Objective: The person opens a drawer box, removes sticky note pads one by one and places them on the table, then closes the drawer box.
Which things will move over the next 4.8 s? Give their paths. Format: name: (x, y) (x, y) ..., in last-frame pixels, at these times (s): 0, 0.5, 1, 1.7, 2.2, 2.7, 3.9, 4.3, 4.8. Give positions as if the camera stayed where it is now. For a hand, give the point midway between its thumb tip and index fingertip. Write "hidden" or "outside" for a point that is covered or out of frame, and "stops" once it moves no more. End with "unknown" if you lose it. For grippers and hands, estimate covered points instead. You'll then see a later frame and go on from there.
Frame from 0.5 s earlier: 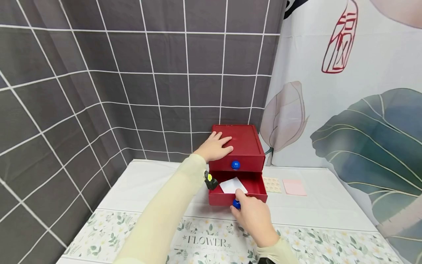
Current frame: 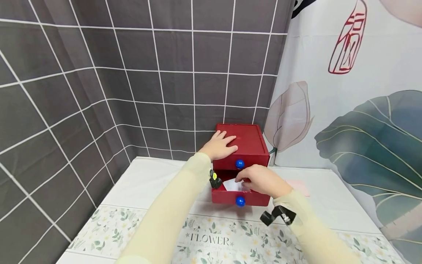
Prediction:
pale blue sticky note pad: (233, 186) (233, 186) (234, 182) (254, 173) (284, 181) (278, 193) (276, 204) (276, 203) (281, 202)
right hand: (241, 185) (242, 192) (244, 188) (269, 174) (297, 182) (290, 196) (283, 213) (282, 209) (256, 207)

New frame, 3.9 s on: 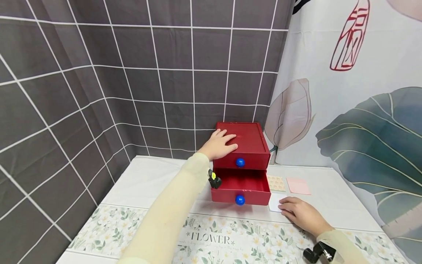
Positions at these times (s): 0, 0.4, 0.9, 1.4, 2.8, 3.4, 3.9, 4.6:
red drawer with blue knob: (241, 191) (241, 191) (241, 191) (241, 192) (238, 177) stops
right hand: (284, 212) (283, 208) (257, 206) (243, 206) (241, 183) stops

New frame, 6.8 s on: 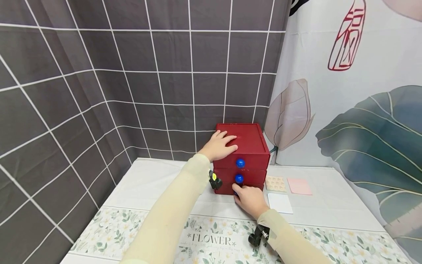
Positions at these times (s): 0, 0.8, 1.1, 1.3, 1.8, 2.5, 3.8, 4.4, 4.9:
red drawer with blue knob: (236, 190) (237, 191) (237, 191) (237, 192) (238, 195) (237, 197) (239, 202) stops
right hand: (238, 194) (239, 197) (239, 197) (239, 198) (239, 203) (240, 208) (240, 216) (240, 216) (237, 199)

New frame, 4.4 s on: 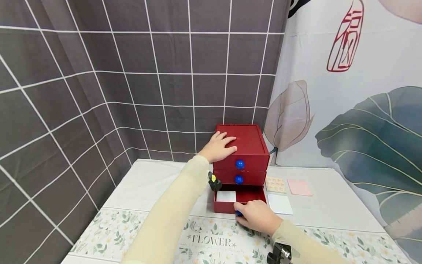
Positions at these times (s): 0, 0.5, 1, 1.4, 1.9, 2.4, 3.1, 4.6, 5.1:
green and white sticky note pad: (226, 196) (226, 196) (226, 196) (225, 201) (224, 201) (228, 200) (228, 196) (247, 191) (265, 186)
right hand: (240, 217) (237, 200) (232, 201) (232, 206) (234, 209) (235, 206) (236, 201) (257, 188) (278, 183)

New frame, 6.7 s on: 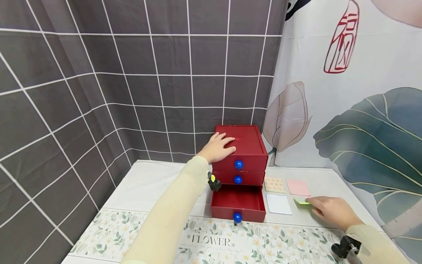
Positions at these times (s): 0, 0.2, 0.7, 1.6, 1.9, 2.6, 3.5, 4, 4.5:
red drawer with blue knob: (238, 210) (238, 210) (238, 210) (238, 210) (238, 210) (237, 209) (237, 199) (237, 194) (237, 191)
right hand: (313, 205) (312, 209) (310, 216) (299, 207) (277, 204) (237, 224) (236, 209) (235, 201) (236, 197)

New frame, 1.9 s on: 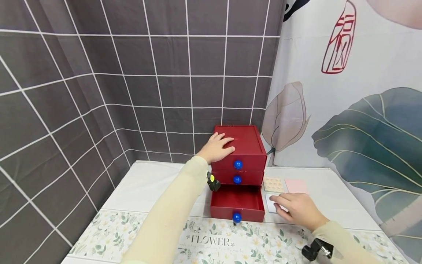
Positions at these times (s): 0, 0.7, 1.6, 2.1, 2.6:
red drawer with blue knob: (237, 209) (237, 209) (236, 198) (236, 194) (236, 191)
right hand: (276, 204) (236, 223) (235, 209) (235, 201) (235, 197)

